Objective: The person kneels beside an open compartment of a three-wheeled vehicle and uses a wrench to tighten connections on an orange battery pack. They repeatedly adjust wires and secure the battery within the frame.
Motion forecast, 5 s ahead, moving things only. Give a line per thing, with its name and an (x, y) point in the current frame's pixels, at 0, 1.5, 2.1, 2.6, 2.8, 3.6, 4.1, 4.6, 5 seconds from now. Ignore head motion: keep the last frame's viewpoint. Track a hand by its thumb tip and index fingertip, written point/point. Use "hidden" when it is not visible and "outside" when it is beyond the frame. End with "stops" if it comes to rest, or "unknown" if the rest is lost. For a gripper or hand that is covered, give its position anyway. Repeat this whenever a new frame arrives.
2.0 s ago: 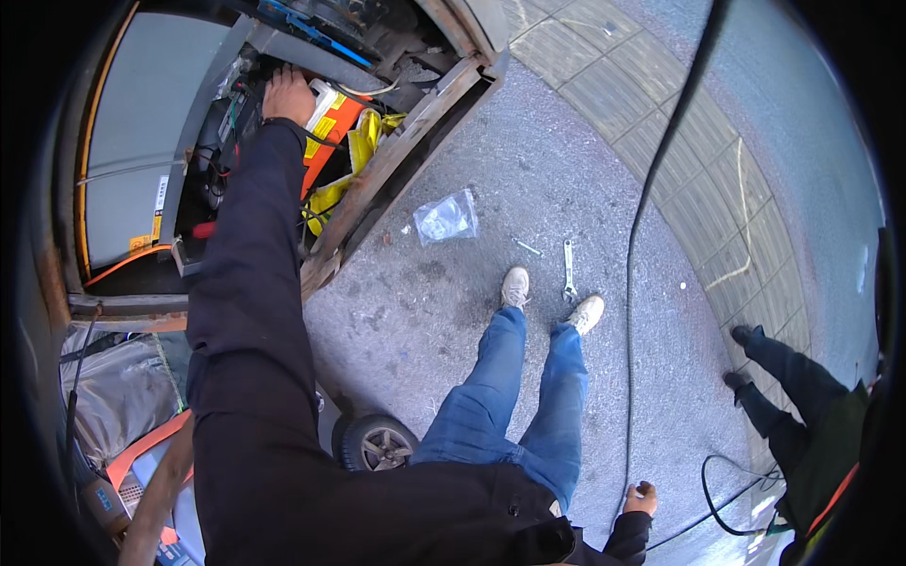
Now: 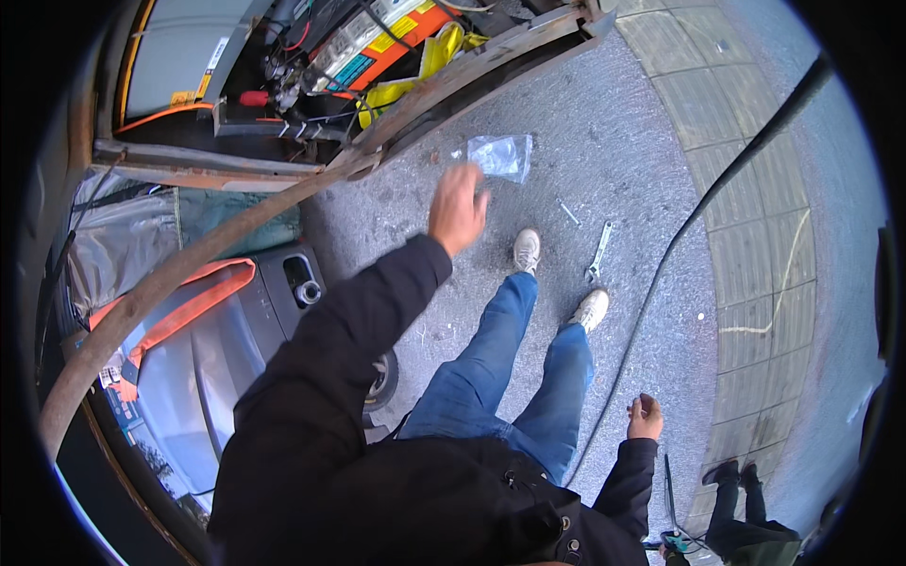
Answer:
silver adjustable wrench: (599, 253) (599, 253) (599, 253) (599, 253) (599, 253) (599, 253) (604, 250) (615, 240) (611, 228)
left hand: (479, 192)/(476, 175) (407, 126)/(394, 108) (426, 114)/(398, 102) (422, 106)/(395, 98) (422, 106)/(397, 98) (418, 110)/(397, 100) (394, 101)/(377, 96) (396, 106)/(380, 96) (405, 102)/(385, 93)
right hand: (635, 401)/(639, 398) (542, 256)/(552, 246) (500, 143)/(493, 134) (484, 114)/(479, 111) (489, 80)/(483, 78) (598, 180)/(605, 182) (599, 256)/(609, 262) (602, 242)/(613, 245) (613, 229)/(617, 234)

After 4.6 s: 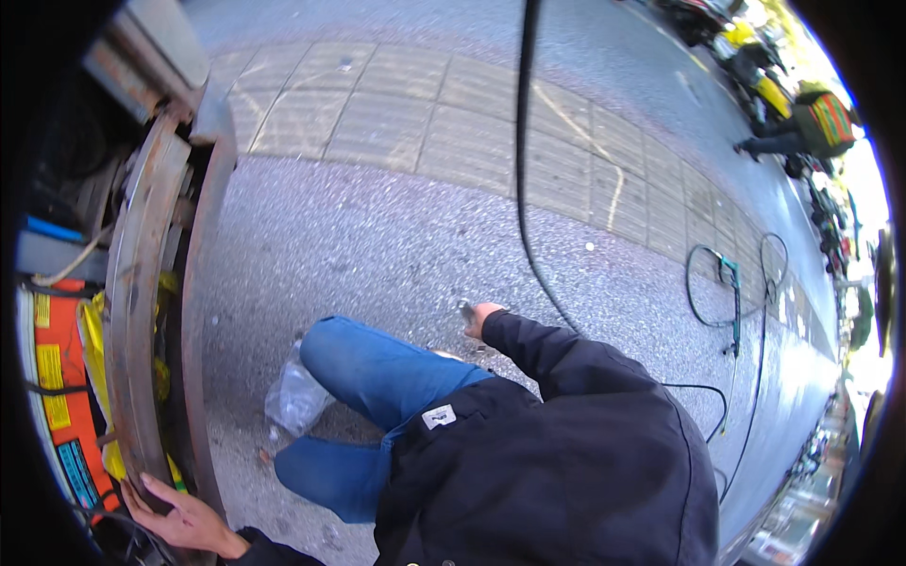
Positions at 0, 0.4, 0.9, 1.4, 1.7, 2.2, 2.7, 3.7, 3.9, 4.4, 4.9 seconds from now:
silver adjustable wrench: (469, 314) (456, 312) (475, 300) (138, 283) hidden (38, 342) (43, 354) (44, 370) (49, 374) stops
left hand: (143, 481)/(123, 484) (142, 469)/(121, 476) (156, 452)/(127, 460) (157, 461)/(128, 476) outside unknown
right hand: (463, 332)/(472, 319) (459, 309)/(466, 308) (474, 304)/(483, 303) (220, 275)/(249, 293) (76, 279)/(80, 286) (96, 267)/(97, 279) (106, 294)/(95, 287) (106, 321)/(89, 308) (105, 319)/(88, 306) (107, 311)/(87, 297) (107, 321)/(86, 308)

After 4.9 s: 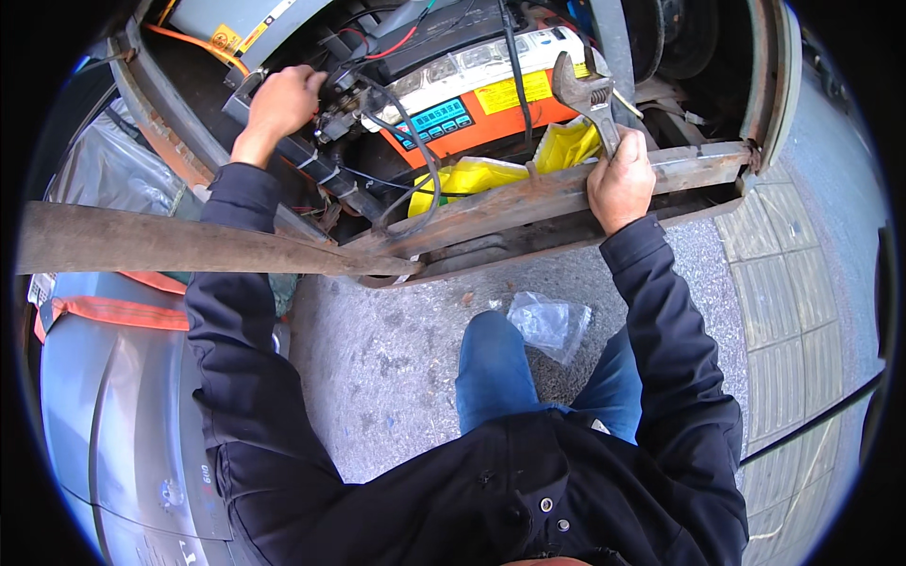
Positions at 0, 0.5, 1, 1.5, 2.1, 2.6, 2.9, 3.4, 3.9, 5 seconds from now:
silver adjustable wrench: (600, 119) (598, 101) (396, 154) (388, 106) (386, 77) (377, 98) (387, 104) (395, 133) (399, 129) (435, 126)
left hand: (324, 76)/(314, 80) (376, 226)/(372, 206) (394, 230)/(388, 219) (402, 229)/(393, 219) (406, 231)/(395, 216) (406, 231)/(393, 217) (399, 232)/(389, 221) (401, 233)/(391, 220) (400, 232)/(393, 225) (409, 229)/(399, 217)
right hand: (609, 150)/(613, 127) (603, 148)/(589, 141) (377, 163)/(398, 177) (379, 104)/(388, 123) (369, 81)/(383, 91) (372, 100)/(376, 117) (376, 103)/(377, 118) (397, 156)/(416, 161) (395, 138)/(409, 154) (389, 109)/(414, 115)

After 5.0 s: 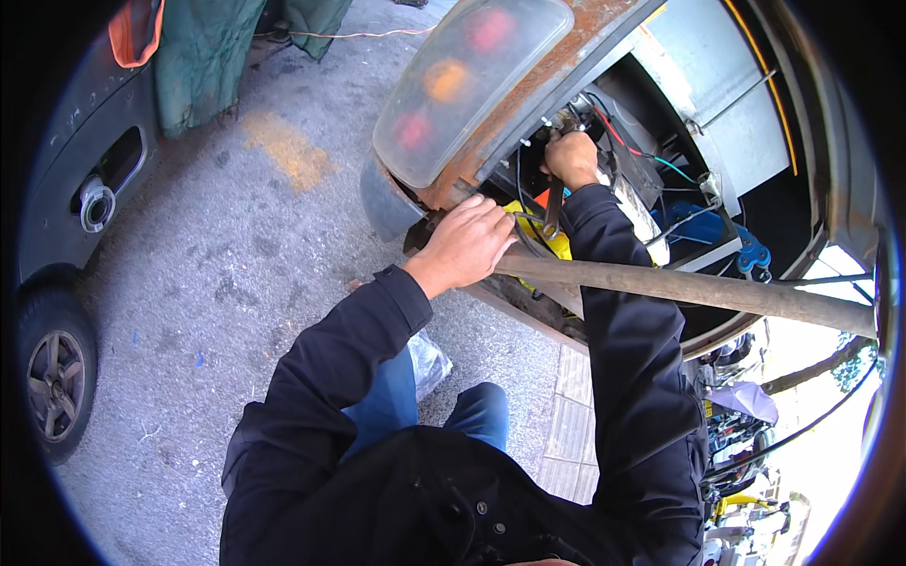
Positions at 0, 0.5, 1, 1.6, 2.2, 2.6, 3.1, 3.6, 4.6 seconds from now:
silver adjustable wrench: (555, 184) (555, 186) (548, 186) (562, 171) (555, 166) (582, 179) (612, 161) (620, 142) (608, 187)
right hand: (549, 137)/(550, 160) (551, 151)/(556, 160) (550, 146)/(554, 153) (542, 181)/(537, 202) (536, 181)/(529, 203) (569, 188)/(566, 210) (606, 150)/(603, 172) (612, 131)/(610, 149) (609, 177)/(593, 187)

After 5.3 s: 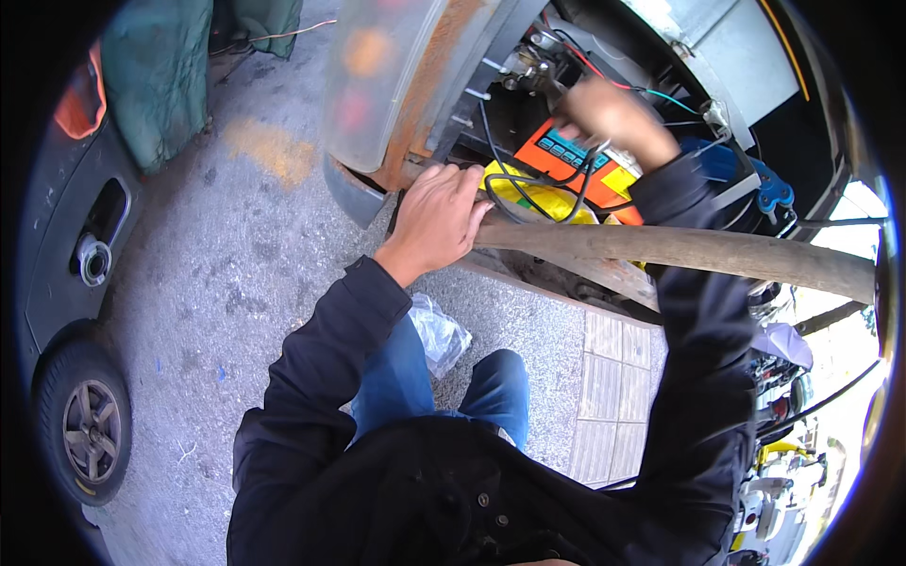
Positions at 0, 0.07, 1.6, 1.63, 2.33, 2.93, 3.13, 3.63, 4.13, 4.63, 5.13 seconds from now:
silver adjustable wrench: (566, 108) (551, 125) (528, 476) (542, 473) stops
left hand: (486, 201)/(481, 170) (493, 207)/(490, 177) (520, 56)/(544, 38) (522, 57)/(543, 41) (493, 52)/(507, 45) (488, 71)/(498, 58) (486, 69)/(497, 56) (497, 68)/(506, 61) (492, 71)/(500, 60) (492, 68)/(497, 56) (494, 67)/(504, 61)
right hand: (560, 98)/(554, 115) (543, 125)/(544, 139) (490, 476)/(492, 479) (504, 467)/(507, 471) (679, 257)/(680, 254) (671, 255)/(670, 254) stops

